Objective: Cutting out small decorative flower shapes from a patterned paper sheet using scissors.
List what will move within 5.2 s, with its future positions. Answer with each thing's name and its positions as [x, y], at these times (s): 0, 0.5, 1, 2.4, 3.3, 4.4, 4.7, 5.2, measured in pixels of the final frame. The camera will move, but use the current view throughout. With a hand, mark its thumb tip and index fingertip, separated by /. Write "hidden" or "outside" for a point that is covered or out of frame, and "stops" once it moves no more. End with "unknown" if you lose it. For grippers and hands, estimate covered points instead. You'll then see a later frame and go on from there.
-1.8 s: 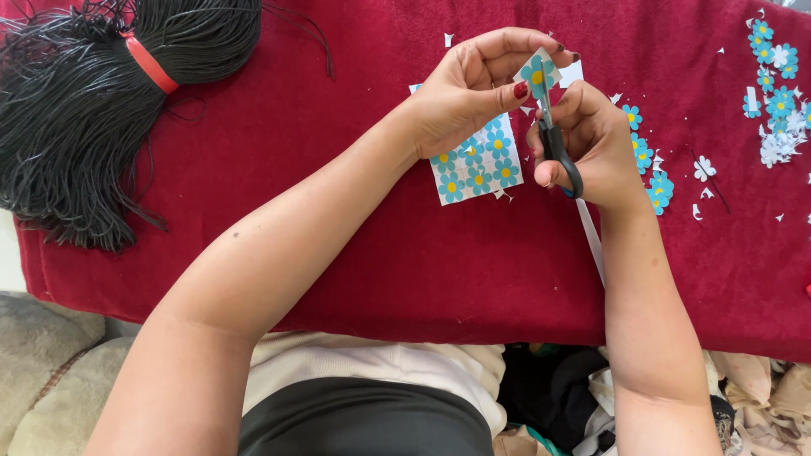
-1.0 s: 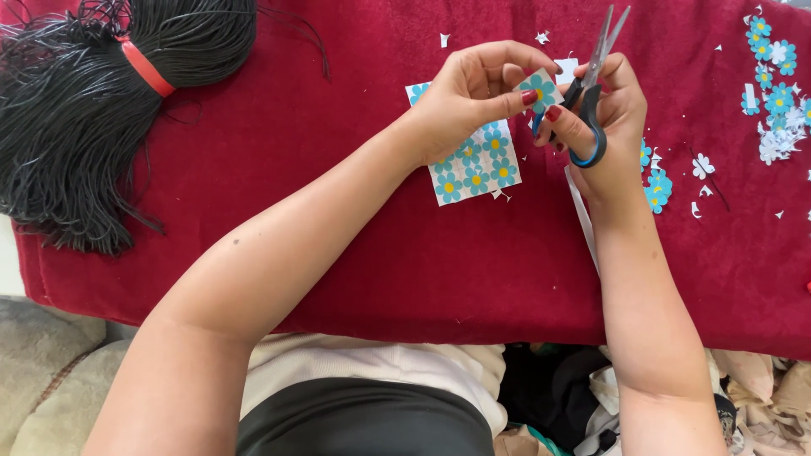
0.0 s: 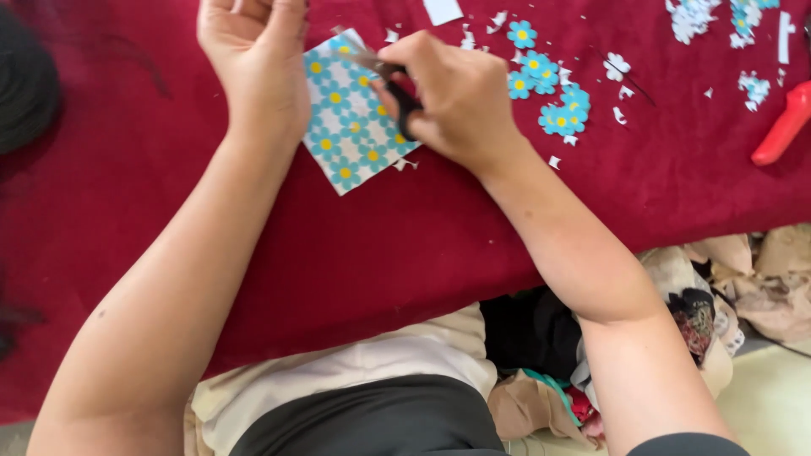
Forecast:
black-handled scissors: [390, 79] [470, 91] [505, 113] stops
small paper square with one blue flower: [463, 62] [426, 39] [483, 75] stops
right hand: [374, 74]/[392, 56] [428, 125]/[479, 82] [485, 156]/[508, 112] [481, 154]/[510, 111] stops

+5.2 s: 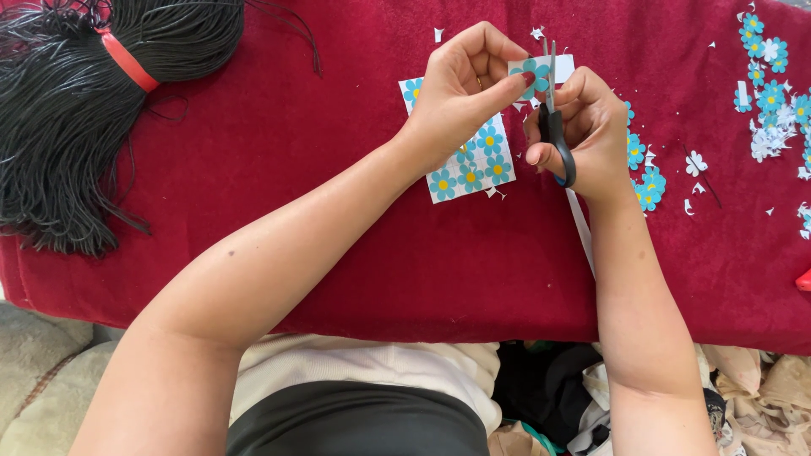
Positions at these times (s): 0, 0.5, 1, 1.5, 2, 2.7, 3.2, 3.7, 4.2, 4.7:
small paper square with one blue flower: [532, 77] [531, 75] [530, 74] [534, 68] stops
left hand: [531, 77]/[522, 63] [532, 75]/[523, 50] [530, 72]/[517, 40] [533, 72]/[518, 36] [528, 70]/[509, 31] [524, 66]/[506, 26] [528, 69]/[510, 26] [520, 65]/[491, 15] stops

